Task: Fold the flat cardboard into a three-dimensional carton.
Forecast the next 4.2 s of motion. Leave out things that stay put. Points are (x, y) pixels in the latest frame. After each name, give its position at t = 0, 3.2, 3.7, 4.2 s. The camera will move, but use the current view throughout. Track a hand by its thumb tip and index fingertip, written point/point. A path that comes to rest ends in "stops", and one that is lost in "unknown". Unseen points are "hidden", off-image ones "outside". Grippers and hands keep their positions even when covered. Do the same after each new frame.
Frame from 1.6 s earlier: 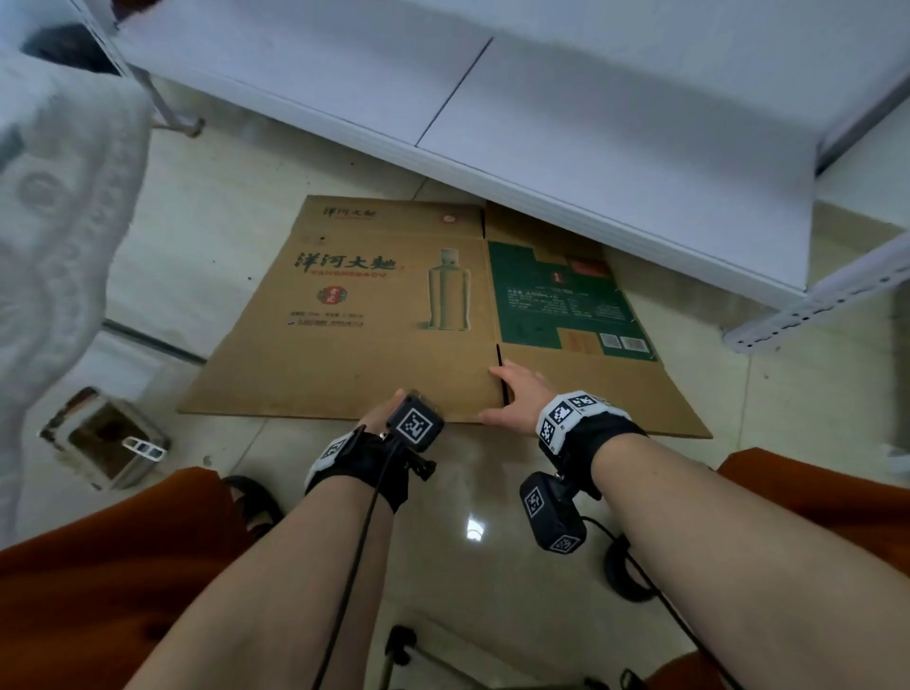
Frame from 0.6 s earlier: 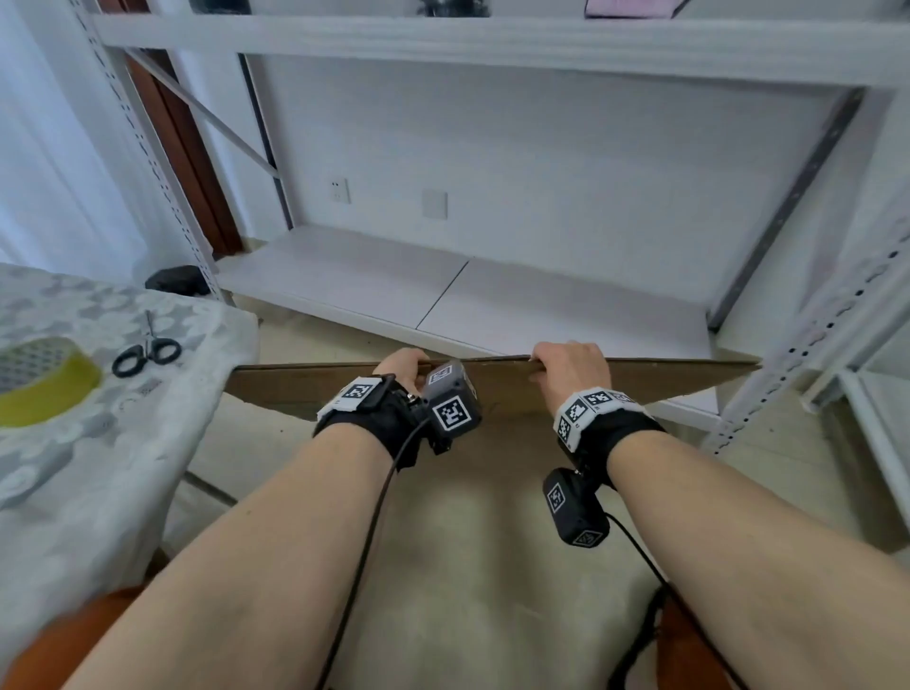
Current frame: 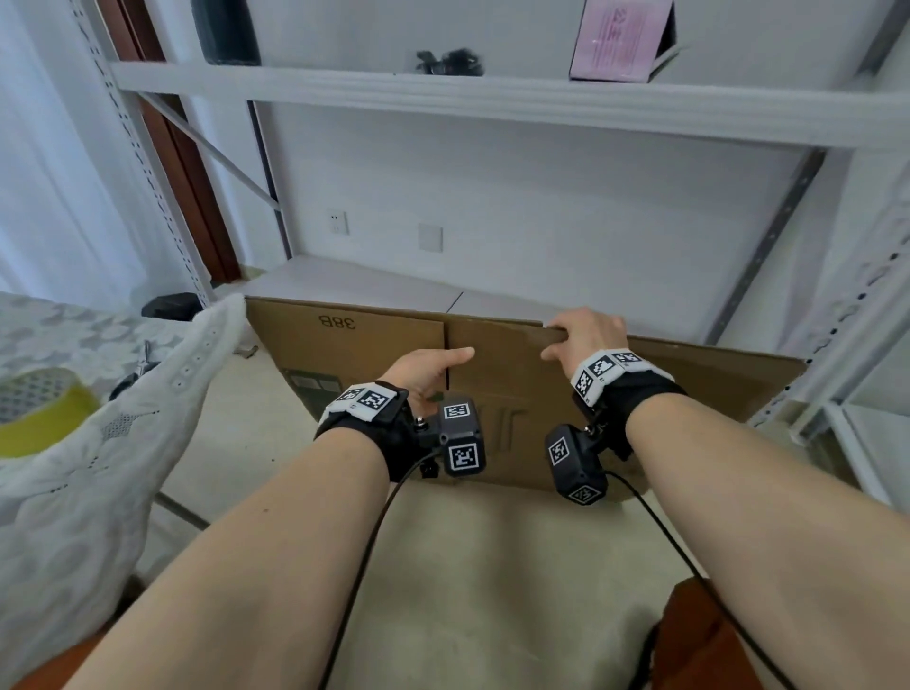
brown cardboard carton: (505, 398) (426, 460) (416, 463) (406, 466)
right hand: (543, 348)/(545, 332) (509, 430)/(539, 430) unknown

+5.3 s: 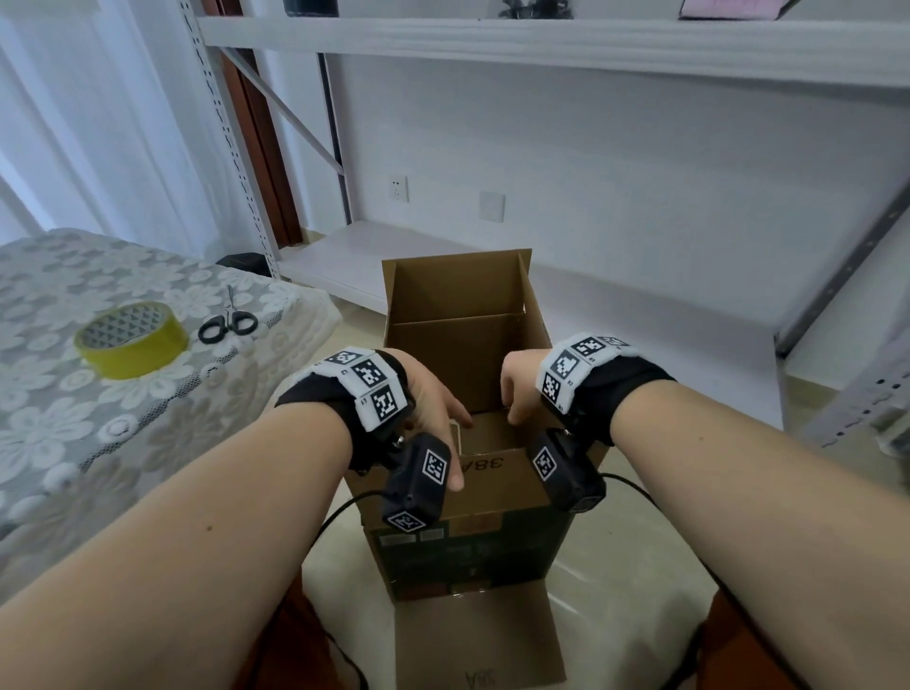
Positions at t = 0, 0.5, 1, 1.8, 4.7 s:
brown cardboard carton: (469, 441) (467, 436) (464, 431) (462, 429) (472, 412)

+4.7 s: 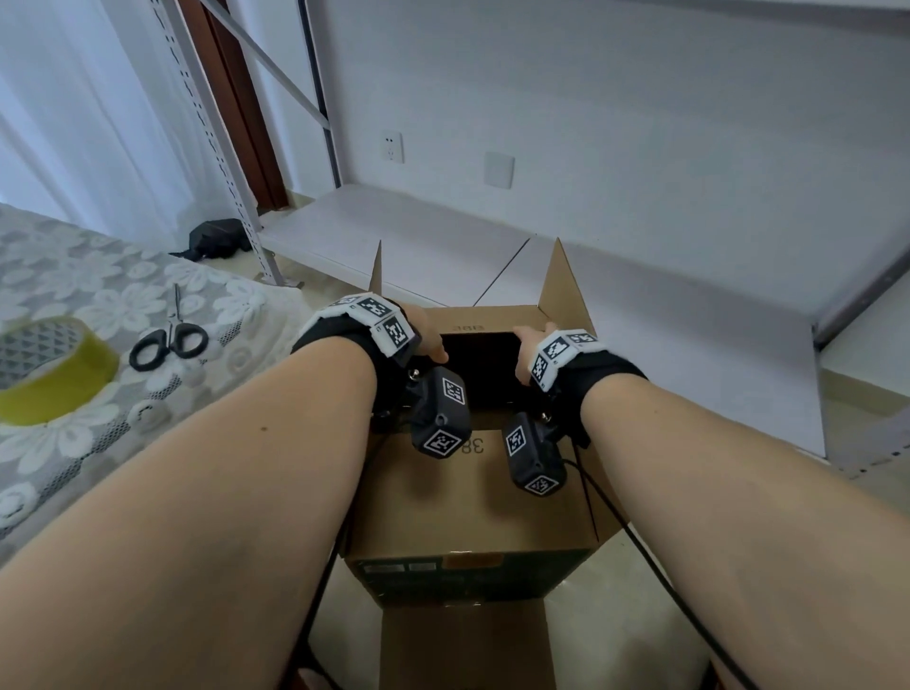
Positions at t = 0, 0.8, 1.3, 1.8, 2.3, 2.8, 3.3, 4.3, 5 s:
brown cardboard carton: (476, 441) (469, 438) (465, 441) (464, 452) (460, 460) (456, 460) (455, 460) (466, 458) (473, 462)
right hand: (518, 365)/(519, 335) (501, 388)/(502, 341) (502, 406)/(506, 380) (480, 420)/(485, 399) (470, 499)/(473, 448) (477, 523)/(451, 441) (450, 524)/(463, 462) (458, 476)/(452, 463) (541, 430)/(536, 364)

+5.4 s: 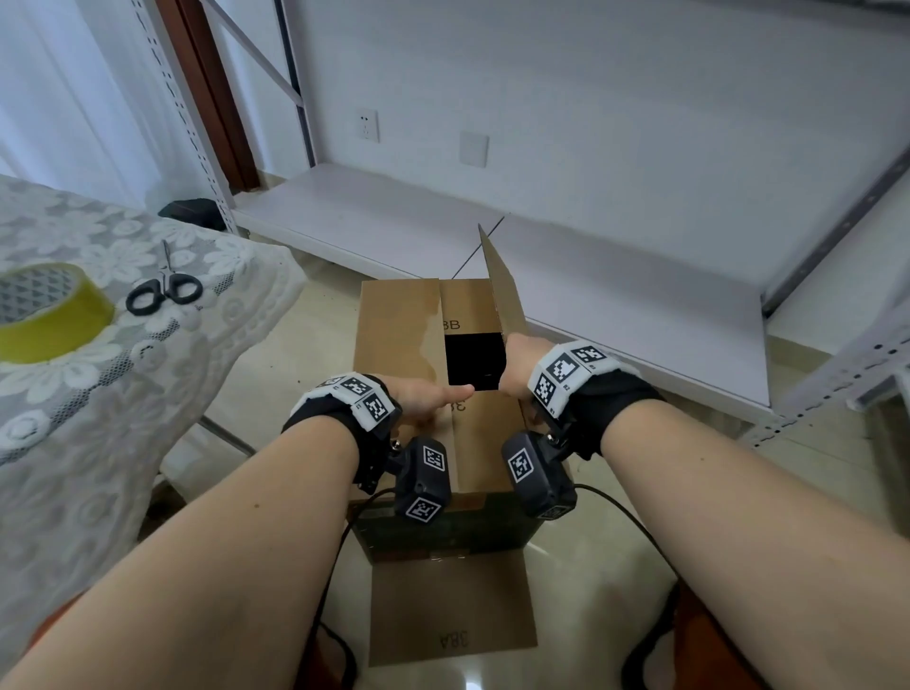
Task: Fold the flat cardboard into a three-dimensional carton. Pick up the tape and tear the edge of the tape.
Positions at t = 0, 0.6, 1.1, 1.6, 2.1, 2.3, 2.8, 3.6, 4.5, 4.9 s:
brown cardboard carton: (458, 410) (450, 392) (447, 382) (469, 399) (485, 406) (482, 403) (476, 392) (515, 425) (520, 445) (520, 445)
left hand: (475, 388)/(435, 403) (461, 404)/(425, 389) (435, 410)/(354, 354) (467, 440)/(374, 405) (466, 442)/(428, 433) (457, 393)/(419, 345) (468, 366)/(434, 315) (456, 402)/(414, 369) (247, 252)/(236, 246) (129, 301)/(73, 289)
right hand: (501, 377)/(511, 365) (479, 409)/(509, 371) (483, 424)/(555, 380) (548, 405)/(569, 377) (521, 403)/(547, 354) (511, 415)/(546, 357) (494, 394)/(529, 346) (533, 399)/(530, 391) (297, 274)/(321, 290) (212, 311)/(158, 273)

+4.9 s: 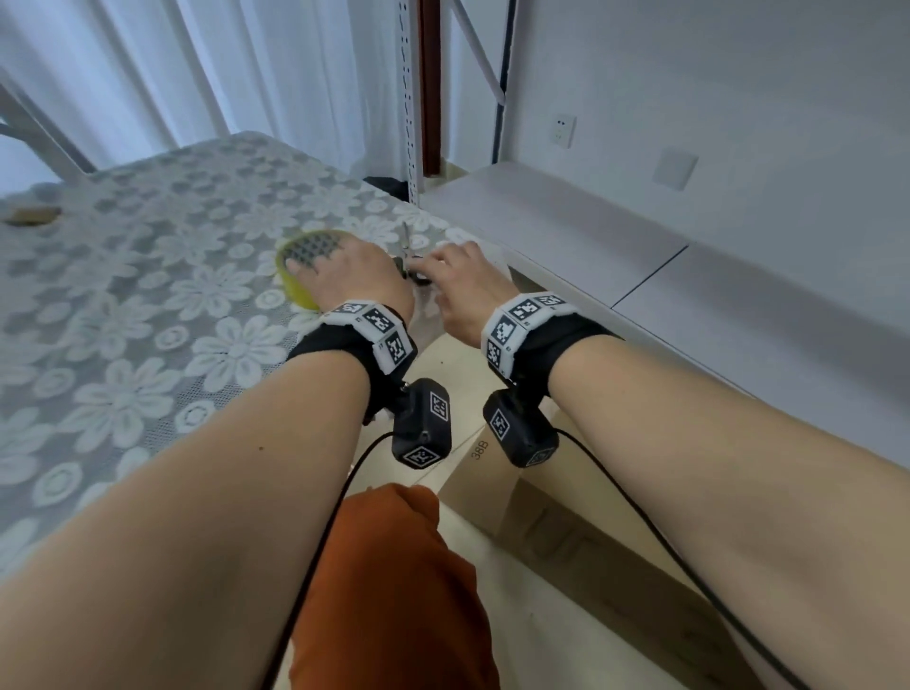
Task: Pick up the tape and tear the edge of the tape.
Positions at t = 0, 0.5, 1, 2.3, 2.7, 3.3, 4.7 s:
yellow tape roll: (316, 266) (443, 206) (643, 381) (694, 369) (676, 423) (677, 415) (673, 404)
black-handled scissors: (409, 262) (491, 263) (705, 427) (789, 454) stops
left hand: (383, 274)/(346, 255) (482, 225)/(464, 219) (666, 351)/(668, 363) (688, 401)/(698, 381) (695, 476)/(704, 400) (699, 417)/(685, 422) (731, 396)/(687, 405)
right hand: (442, 297)/(409, 255) (512, 271)/(491, 256) (704, 428)/(674, 418) (682, 367)/(680, 377) (665, 427)/(681, 431) (712, 437)/(690, 407) (683, 423)/(694, 402)

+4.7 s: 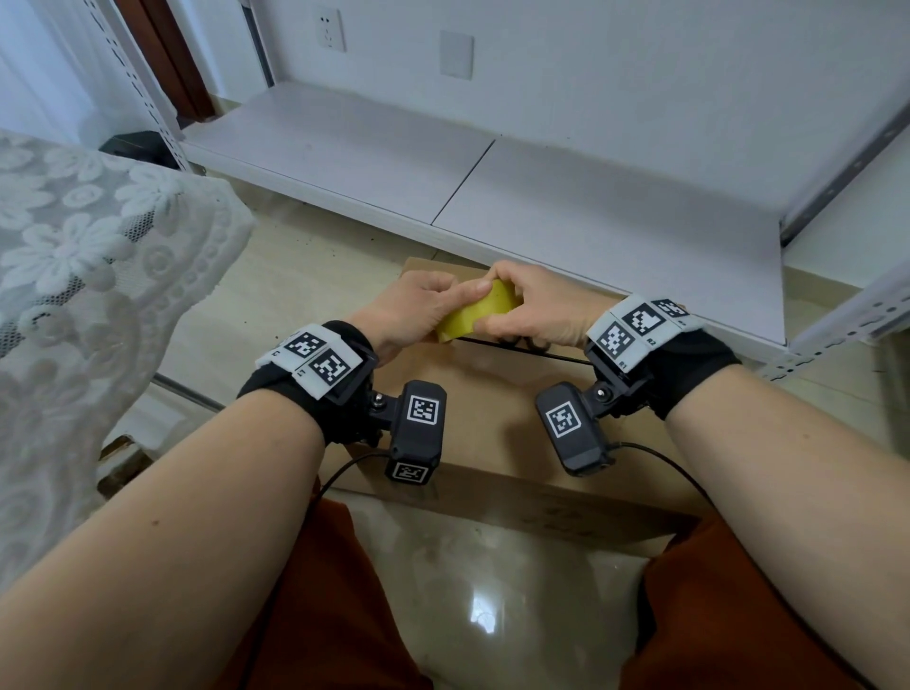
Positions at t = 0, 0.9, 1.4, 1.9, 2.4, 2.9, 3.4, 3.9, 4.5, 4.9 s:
yellow tape roll: (476, 307) (479, 268) (469, 279) (474, 276) (472, 273) (462, 270) (466, 268) stops
left hand: (502, 282)/(475, 305) (490, 312)/(453, 297) (498, 322)/(469, 242) (509, 336)/(479, 227) (500, 326)/(470, 233) (495, 320)/(463, 227) (500, 312)/(459, 225) stops
right hand: (472, 326)/(480, 299) (484, 274)/(500, 283) (476, 268)/(457, 274) (469, 293)/(463, 277) (464, 294)/(458, 285) (463, 307)/(441, 272) (470, 298)/(451, 272) (486, 290)/(455, 269) (491, 275)/(466, 284) (492, 268)/(486, 271)

